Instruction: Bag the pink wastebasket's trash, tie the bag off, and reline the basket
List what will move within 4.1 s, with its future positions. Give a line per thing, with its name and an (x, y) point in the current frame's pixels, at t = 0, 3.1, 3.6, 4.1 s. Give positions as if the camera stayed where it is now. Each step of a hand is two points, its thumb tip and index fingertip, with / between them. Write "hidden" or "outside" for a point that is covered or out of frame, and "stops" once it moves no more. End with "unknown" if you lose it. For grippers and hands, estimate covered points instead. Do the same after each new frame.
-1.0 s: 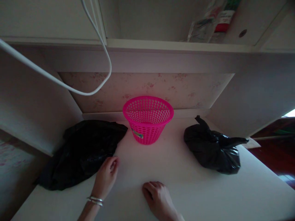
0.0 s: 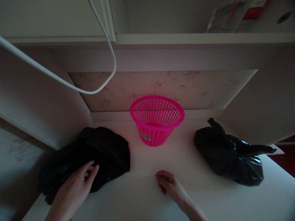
loose black trash bag: (88, 158) (86, 82) (182, 72) (163, 158)
right hand: (156, 175)/(156, 180) (155, 112)/(151, 107) unknown

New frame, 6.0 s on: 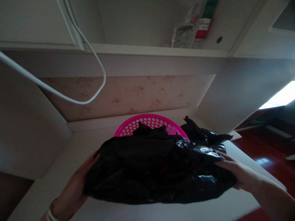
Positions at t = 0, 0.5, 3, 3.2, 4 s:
loose black trash bag: (157, 169) (153, 159) hidden (159, 173) (154, 177)
left hand: (101, 157)/(104, 154) (113, 139)/(115, 133) (110, 143)/(112, 144) (126, 131)/(124, 122) unknown
right hand: (210, 158)/(198, 152) (192, 139)/(190, 128) unknown

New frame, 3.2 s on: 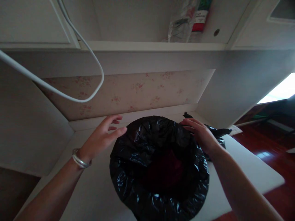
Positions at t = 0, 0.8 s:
loose black trash bag: (159, 167) (154, 171)
right hand: (186, 120)/(181, 121) (170, 128)/(168, 114)

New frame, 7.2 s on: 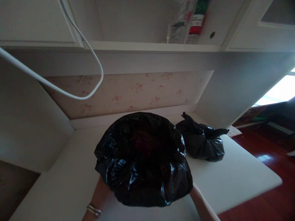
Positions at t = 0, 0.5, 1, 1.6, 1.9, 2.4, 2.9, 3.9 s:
loose black trash bag: hidden (144, 162) (141, 160) (135, 145) (137, 153) (139, 157) (138, 145) (135, 132)

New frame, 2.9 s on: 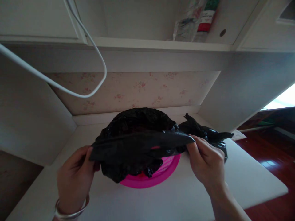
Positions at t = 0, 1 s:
loose black trash bag: (138, 144) (136, 131)
right hand: (187, 140)/(180, 139) (178, 103)/(178, 98)

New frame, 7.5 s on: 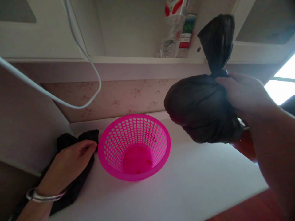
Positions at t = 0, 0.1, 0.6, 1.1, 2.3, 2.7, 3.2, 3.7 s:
knotted full black trash bag: (203, 107) (197, 103) (138, 119) (134, 146) (134, 150) (133, 150) (136, 152) (134, 149)
left hand: (95, 144)/(97, 146) (94, 145)/(96, 145) (111, 161)/(113, 160) (120, 150)/(123, 150) (124, 143)/(118, 149) (114, 138)/(117, 140) (129, 141)/(132, 139) (114, 142)/(114, 145)
right hand: (214, 82)/(209, 82) (206, 73)/(201, 75) (143, 93)/(142, 98) (137, 136)/(137, 132) (145, 127)/(144, 130) (140, 140)/(133, 132) (142, 129)/(136, 131) (145, 131)/(135, 125)

